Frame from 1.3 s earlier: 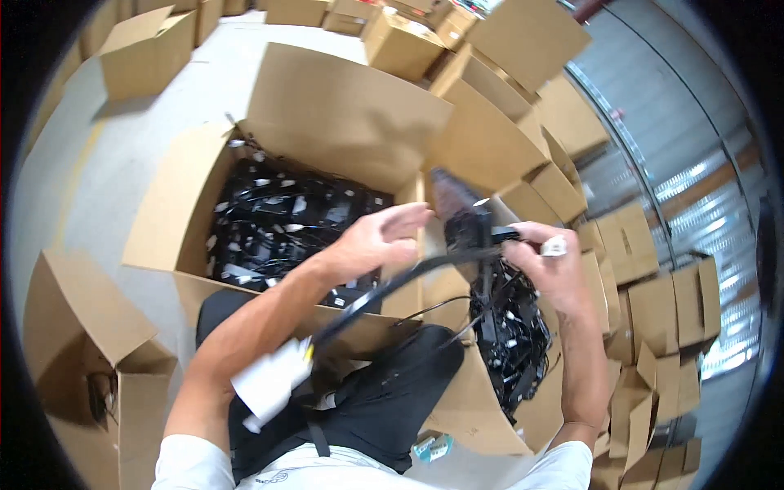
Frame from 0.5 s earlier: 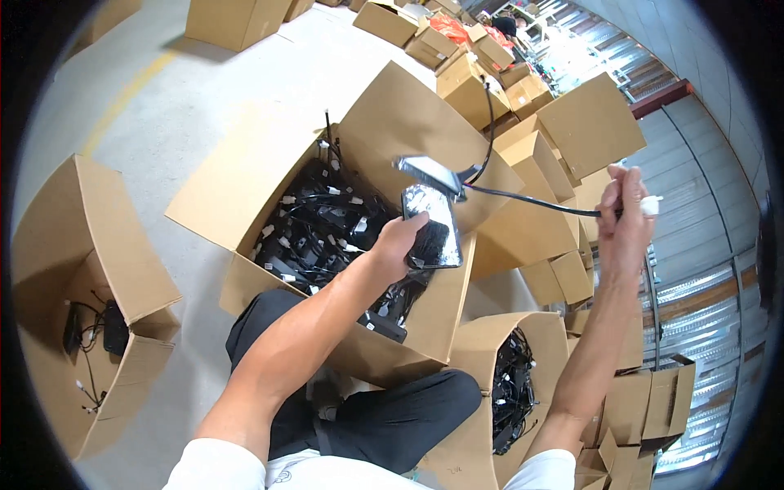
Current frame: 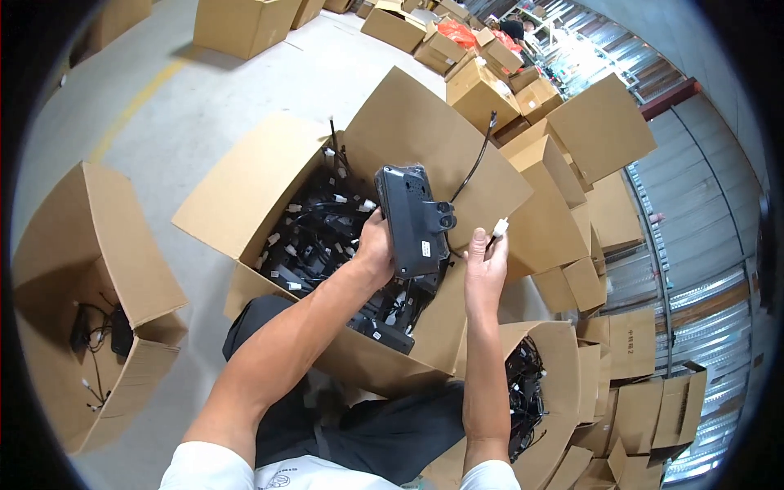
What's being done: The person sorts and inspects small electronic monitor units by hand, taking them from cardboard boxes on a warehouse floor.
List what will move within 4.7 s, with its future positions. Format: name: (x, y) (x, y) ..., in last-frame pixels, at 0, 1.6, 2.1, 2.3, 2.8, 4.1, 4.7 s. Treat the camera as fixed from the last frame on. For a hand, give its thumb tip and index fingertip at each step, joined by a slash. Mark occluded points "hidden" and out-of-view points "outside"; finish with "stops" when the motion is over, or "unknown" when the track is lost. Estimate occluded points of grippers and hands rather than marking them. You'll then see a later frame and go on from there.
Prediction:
black monitor with cables: (413, 220) (451, 237) (441, 242) (439, 244) (435, 265) (398, 301) (392, 289)
left hand: (392, 204)/(419, 202) (415, 217)/(404, 214) (421, 246)/(409, 212) (420, 246)/(408, 211) (422, 288)/(424, 251) (404, 311)/(394, 311) (393, 304)/(383, 298)
right hand: (472, 228)/(490, 223) (478, 250)/(476, 241) (489, 251)/(457, 248) (482, 253)/(453, 251) (454, 269)/(462, 243) (447, 262)/(460, 260) (439, 256)/(446, 251)

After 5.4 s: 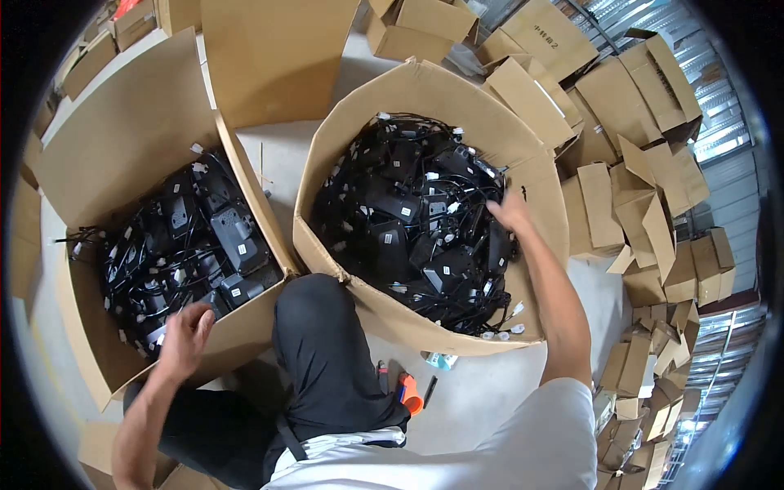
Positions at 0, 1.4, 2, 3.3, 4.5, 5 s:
pair of black monitors with cables: hidden hidden (481, 112) (130, 256) (110, 246) (127, 244)
left hand: (205, 312)/(203, 317) (211, 320)/(211, 321) (209, 286)/(208, 268) (106, 251)/(112, 222) (93, 258)/(110, 231) (113, 249)/(130, 234)
right hand: (480, 203)/(495, 198) (471, 236)/(488, 235) (522, 122)/(532, 93) (150, 180)/(141, 234) (147, 174)/(154, 168) (150, 152)/(154, 187)

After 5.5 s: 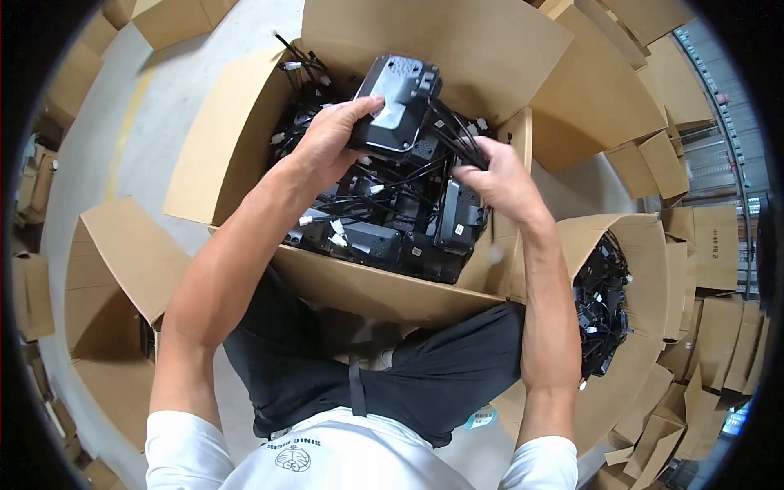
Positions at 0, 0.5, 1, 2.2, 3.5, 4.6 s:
pair of black monitors with cables: (394, 105) (413, 203) (398, 196) (411, 207) stops
black monitor with film-covered screen: hidden hidden hidden (602, 374) (487, 207) hidden
black monitor with cables: hidden hidden hidden hidden (597, 350) (422, 120)
left hand: (382, 100)/(389, 113) (408, 199)/(403, 212) (397, 201)/(383, 199) (399, 184)/(395, 177) (488, 190)/(487, 189) (409, 98)/(446, 104)
right hand: (461, 168)/(461, 150) (471, 185)/(466, 187) (441, 183)/(445, 175) (637, 362)/(626, 375) (604, 363)/(608, 359) (439, 201)/(446, 148)

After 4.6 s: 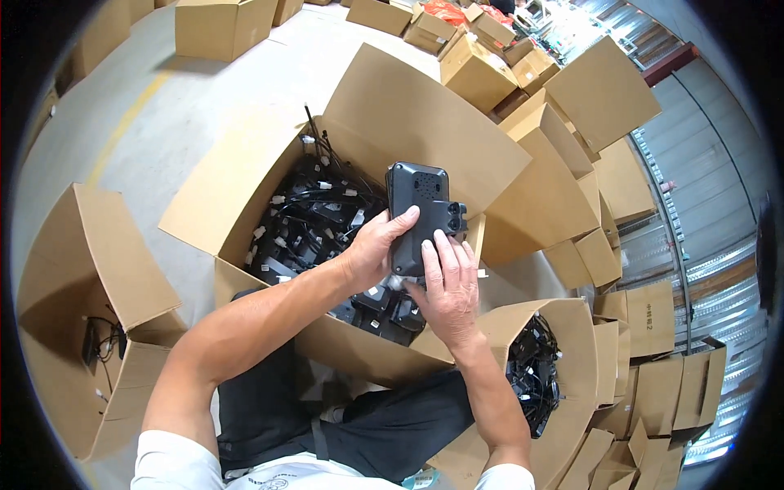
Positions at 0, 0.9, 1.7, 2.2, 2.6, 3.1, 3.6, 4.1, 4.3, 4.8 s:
black monitor with cables: (419, 219) (429, 249) (352, 232) (337, 261) (350, 260) (345, 266) stops
black monitor with cables: hidden hidden hidden hidden hidden hidden (485, 400) (491, 395) (555, 380) (634, 295)
left hand: (415, 202)/(434, 209) (396, 216)/(410, 224) (354, 231)/(345, 238) (334, 257)/(326, 262) (340, 263)/(331, 249) (322, 242)/(316, 237) (330, 231)/(322, 227) (340, 248)/(337, 240) (345, 243)/(341, 234) (464, 290)/(466, 304)
right hand: (415, 280)/(431, 242) (495, 249)/(461, 237) (422, 273)/(421, 258) (408, 275)/(404, 271) (415, 271)/(414, 271) (508, 315)/(515, 305) (483, 403)/(473, 410) (503, 396)/(494, 405) (567, 388)/(553, 395) (641, 308)/(617, 313)

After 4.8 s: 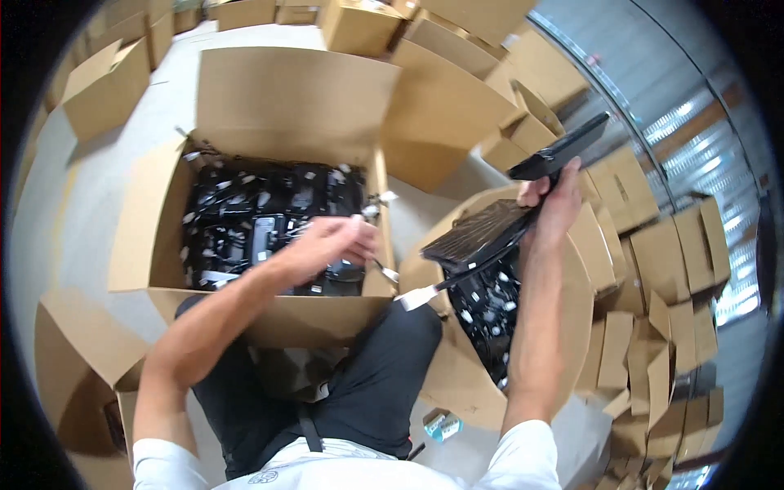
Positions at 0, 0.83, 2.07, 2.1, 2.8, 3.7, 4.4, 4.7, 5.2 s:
black monitor with cables: (560, 148) (310, 170) (263, 193) (268, 183) (287, 180) (284, 195) (217, 196) (228, 244) (209, 232)
black monitor with film-covered screen: (478, 235) (247, 160) hidden hidden hidden hidden hidden hidden hidden
left hand: (355, 217)/(373, 231) (236, 170)/(228, 158) (226, 159)/(254, 178) (219, 155)/(254, 181) (263, 189)/(261, 156) (267, 209)/(257, 159) (229, 194)/(226, 201) (231, 239)/(219, 250) (224, 242)/(220, 248)
right hand: (575, 160)/(547, 175) (333, 162)/(341, 164) (304, 216)/(299, 168) (305, 209)/(307, 166) (340, 165)/(305, 175) (301, 188)/(331, 137) (286, 223)/(284, 208) (283, 239)/(275, 223) (284, 215)/(281, 213)

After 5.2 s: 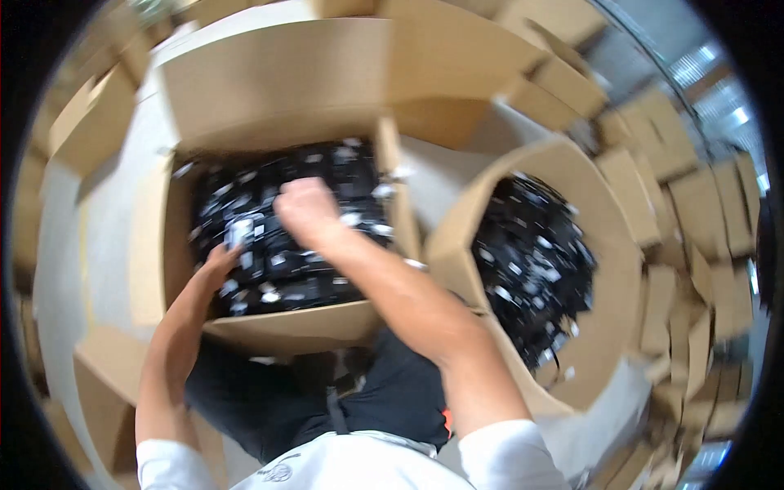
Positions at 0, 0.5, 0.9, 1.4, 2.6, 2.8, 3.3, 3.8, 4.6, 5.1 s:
black monitor with cables: (241, 235) (261, 247) stops
pair of black monitors with cables: hidden hidden hidden hidden (324, 289) (298, 296) (278, 279) (303, 292) (325, 309) (234, 247)
left hand: (259, 241)/(256, 247) (254, 231)/(247, 225) (271, 271)/(268, 280) (277, 271)/(271, 280) (286, 297)/(298, 264) (270, 316)/(280, 281) (281, 303)/(259, 277) (246, 291)/(266, 265) (281, 294)/(311, 296) (227, 270)/(250, 265)
right hand: (311, 212)/(307, 210) (444, 172)/(453, 151) (525, 236)/(550, 240) (538, 238)/(542, 234) (367, 308)/(373, 289) (336, 311)/(338, 286) (343, 355)/(321, 324) (343, 299)/(348, 267) (349, 286)/(367, 247) (261, 280)/(272, 262)

